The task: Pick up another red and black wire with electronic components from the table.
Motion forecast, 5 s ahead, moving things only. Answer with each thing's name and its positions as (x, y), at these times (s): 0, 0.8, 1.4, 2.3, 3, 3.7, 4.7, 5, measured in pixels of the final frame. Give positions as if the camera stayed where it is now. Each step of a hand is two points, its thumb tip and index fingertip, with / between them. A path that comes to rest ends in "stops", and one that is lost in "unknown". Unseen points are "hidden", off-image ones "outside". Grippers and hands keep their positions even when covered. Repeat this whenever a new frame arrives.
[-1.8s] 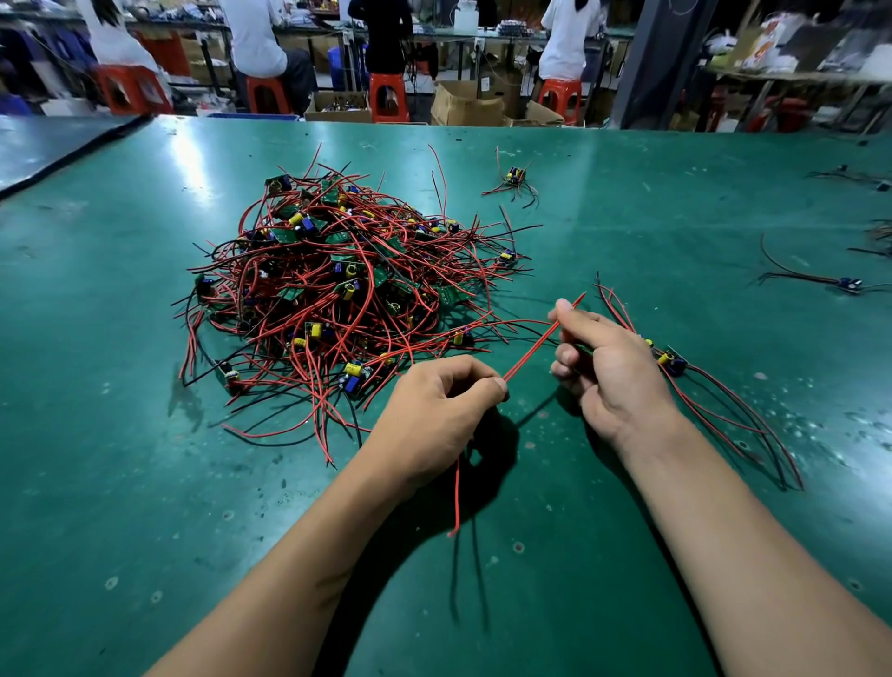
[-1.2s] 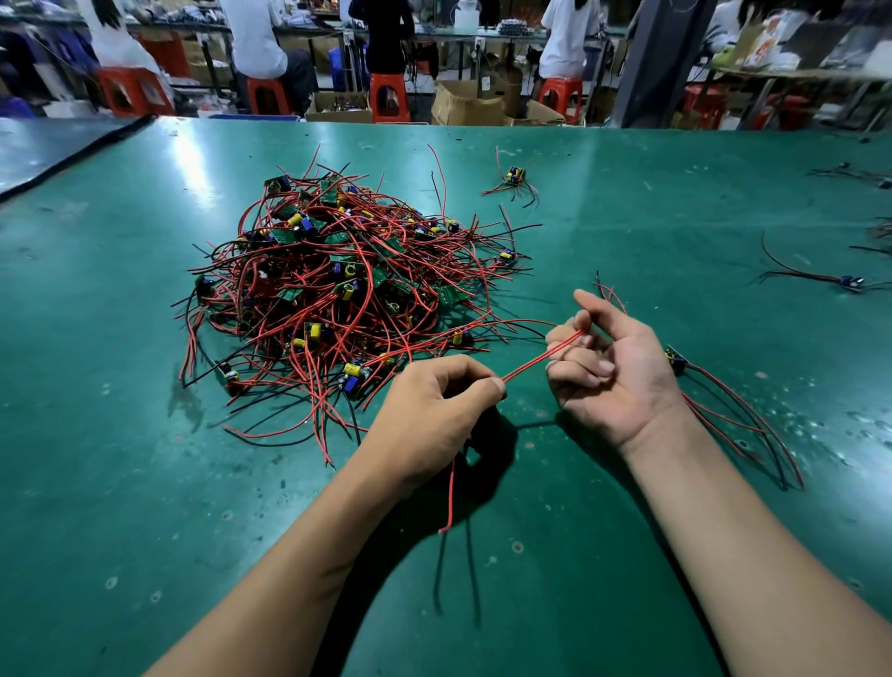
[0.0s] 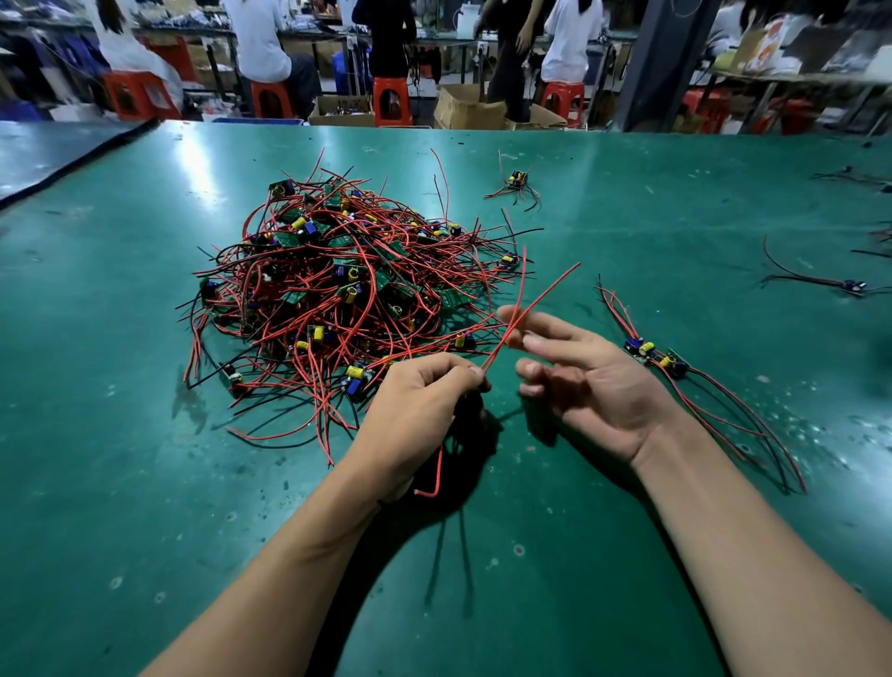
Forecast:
red and black wire with small circuit board: (472, 388) (482, 397) (482, 401) (479, 400) (479, 396) (457, 352) (494, 374) (496, 384)
left hand: (479, 373)/(489, 394) (492, 385)/(502, 403) (490, 387)/(501, 405) (486, 385)/(494, 402) (485, 377)/(494, 394) (444, 322)/(450, 330) (490, 362)/(465, 357) (494, 385)/(486, 366)
right hand: (521, 344)/(496, 320) (536, 323)/(548, 324) (565, 311)/(570, 321) (570, 300)/(574, 315) (541, 313)/(532, 312) (445, 389)/(457, 377) (483, 337)/(459, 360) (496, 340)/(484, 349)

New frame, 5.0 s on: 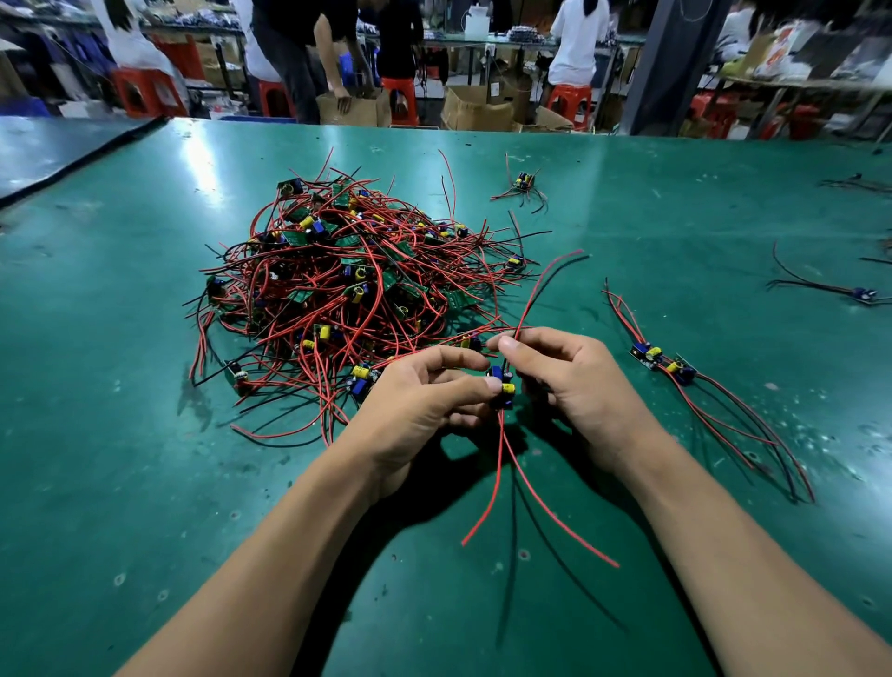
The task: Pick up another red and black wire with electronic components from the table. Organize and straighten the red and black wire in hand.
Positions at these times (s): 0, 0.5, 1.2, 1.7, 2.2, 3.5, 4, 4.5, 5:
red and black wire with small circuit board: (502, 387) (483, 399) (483, 394) (484, 394) (483, 394) (468, 389) (472, 364) (593, 328) (596, 353)
left hand: (499, 388)/(492, 368) (490, 384)/(500, 387) (498, 370)/(497, 390) (502, 377)/(501, 399) (496, 377)/(492, 400) (459, 330)/(485, 359) (429, 311)/(465, 314) (468, 336)/(488, 339) (465, 359)/(426, 328)
right hand: (502, 342)/(490, 352) (485, 354)/(475, 363) (515, 336)/(504, 346) (560, 333)/(543, 327) (574, 305)/(557, 322) (607, 300)/(552, 316) (459, 380)/(475, 338) (577, 329)/(580, 313) (549, 356)/(550, 336)

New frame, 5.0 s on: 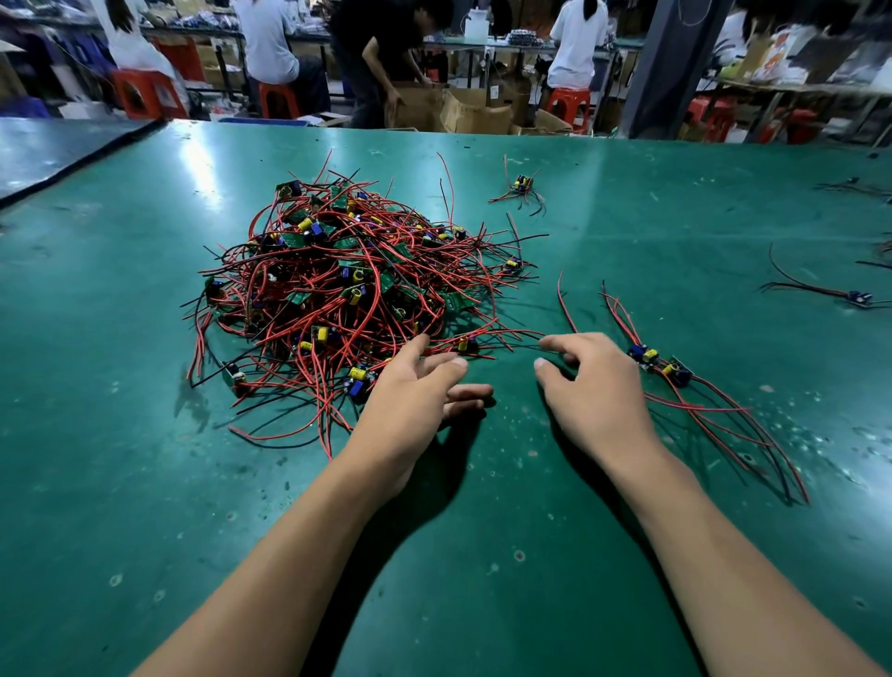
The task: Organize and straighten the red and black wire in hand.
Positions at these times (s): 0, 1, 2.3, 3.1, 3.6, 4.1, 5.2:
red and black wire with small circuit board: (592, 356) hidden (625, 351) stops
red and black wire with small circuit board: (467, 345) (510, 292) (460, 374) (479, 386) (474, 401) (473, 406) (472, 414)
left hand: (463, 361)/(424, 331) (455, 364)/(452, 344) (474, 361)/(487, 356) (483, 373)/(490, 383) (489, 379)/(496, 392) (489, 384)/(491, 400) (488, 394)/(494, 405)
right hand: (547, 359)/(547, 339) (591, 287)/(574, 294) (546, 309)/(540, 298) (484, 346)/(479, 366) (542, 306)/(534, 329) (565, 299)/(557, 316) (581, 297)/(592, 315)

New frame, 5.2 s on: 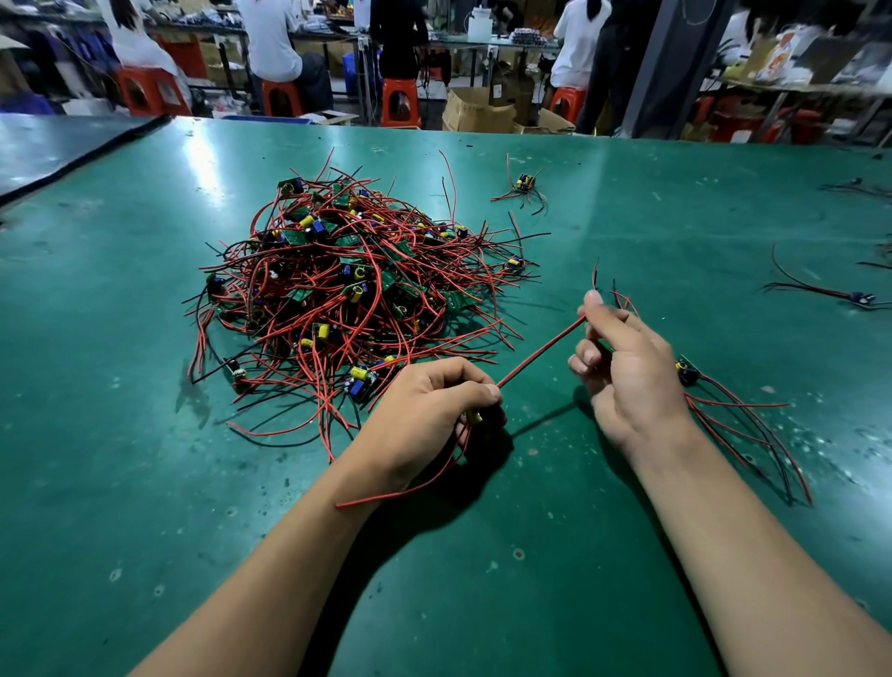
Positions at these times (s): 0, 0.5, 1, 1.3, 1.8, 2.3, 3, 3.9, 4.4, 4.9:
red and black wire with small circuit board: (474, 413) (476, 410) (494, 372) (504, 377) (529, 328) (513, 334) (438, 320) (505, 391) (497, 401) (487, 392)
left hand: (490, 393)/(496, 404) (487, 385)/(494, 398) (471, 375)/(475, 343) (476, 382)/(475, 348) (476, 359)/(482, 353) (509, 377)/(502, 324) (432, 307)/(450, 321) (504, 377)/(514, 381) (491, 380)/(507, 383) (489, 372)/(501, 374)
right hand: (584, 297)/(594, 315) (585, 287)/(569, 297) (537, 321)/(528, 336) (497, 342)/(503, 329) (553, 305)/(554, 291) (537, 313)/(532, 311) (493, 343)/(472, 333) (489, 354)/(489, 351) (482, 356)/(467, 362) (485, 350)/(490, 352)

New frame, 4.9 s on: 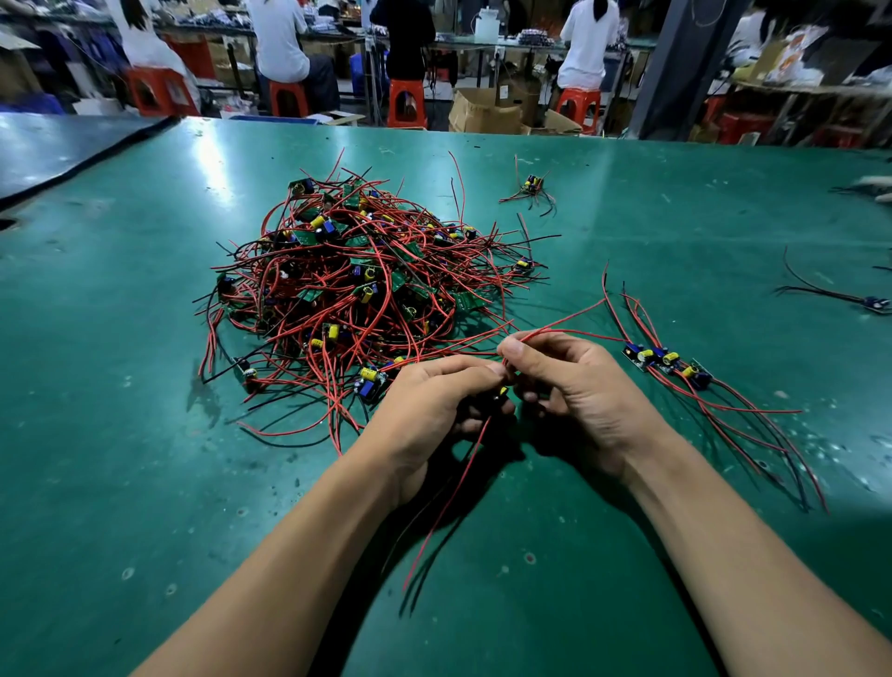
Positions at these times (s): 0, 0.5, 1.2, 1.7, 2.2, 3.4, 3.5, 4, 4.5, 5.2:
red and black wire with small circuit board: (499, 395) (504, 400) (507, 415) (506, 416) (498, 418) (506, 414) (508, 414) (518, 419) (509, 419) (508, 380)
left hand: (501, 374)/(513, 376) (502, 386)/(515, 396) (509, 400)/(520, 411) (511, 402)/(522, 414) (504, 401)/(514, 412) (510, 397)/(522, 412) (512, 397)/(525, 411) (519, 404)/(535, 421) (511, 398)/(524, 413) (444, 319)/(492, 341)
right hand: (497, 353)/(502, 354) (498, 355)/(488, 371) (553, 323)/(556, 337) (586, 309)/(587, 330) (584, 311)/(589, 335) (533, 331)/(526, 345) (543, 325)/(537, 342) (579, 312)/(583, 336) (595, 295)/(576, 326) (526, 316)/(530, 344)

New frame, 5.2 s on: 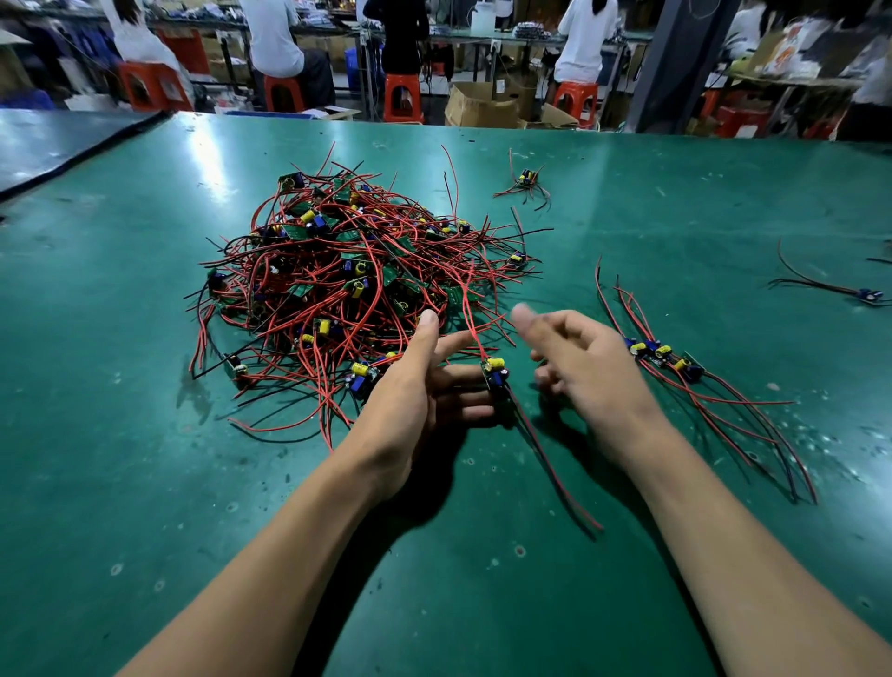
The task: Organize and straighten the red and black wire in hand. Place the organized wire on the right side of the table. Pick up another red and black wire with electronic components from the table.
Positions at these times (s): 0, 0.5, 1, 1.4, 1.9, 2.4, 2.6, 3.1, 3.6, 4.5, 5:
red and black wire with small circuit board: (495, 373) (581, 318) (600, 356) (661, 363) stops
red and black wire with small circuit board: (358, 377) (358, 377) (358, 377) (358, 377) (357, 377) (428, 385) (450, 387) (532, 342) (499, 377) (484, 400) (487, 408)
left hand: (433, 313)/(482, 335) (458, 330)/(495, 343) (486, 362)/(504, 377) (487, 377)/(504, 376) (411, 378)/(413, 333) (457, 364)/(451, 349) (469, 382)/(479, 344) (452, 347)/(465, 361) (513, 378)/(511, 370) (492, 391)/(497, 400) (495, 393)/(501, 406)
right hand: (514, 308)/(520, 338) (568, 312)/(581, 312) (541, 349)/(544, 335) (561, 348)/(566, 339) (515, 356)/(513, 355) (481, 367)/(483, 373) (472, 365)/(465, 361) (563, 298)/(551, 305) (514, 312)/(511, 329) (482, 359)/(474, 381) (502, 337)/(495, 359)

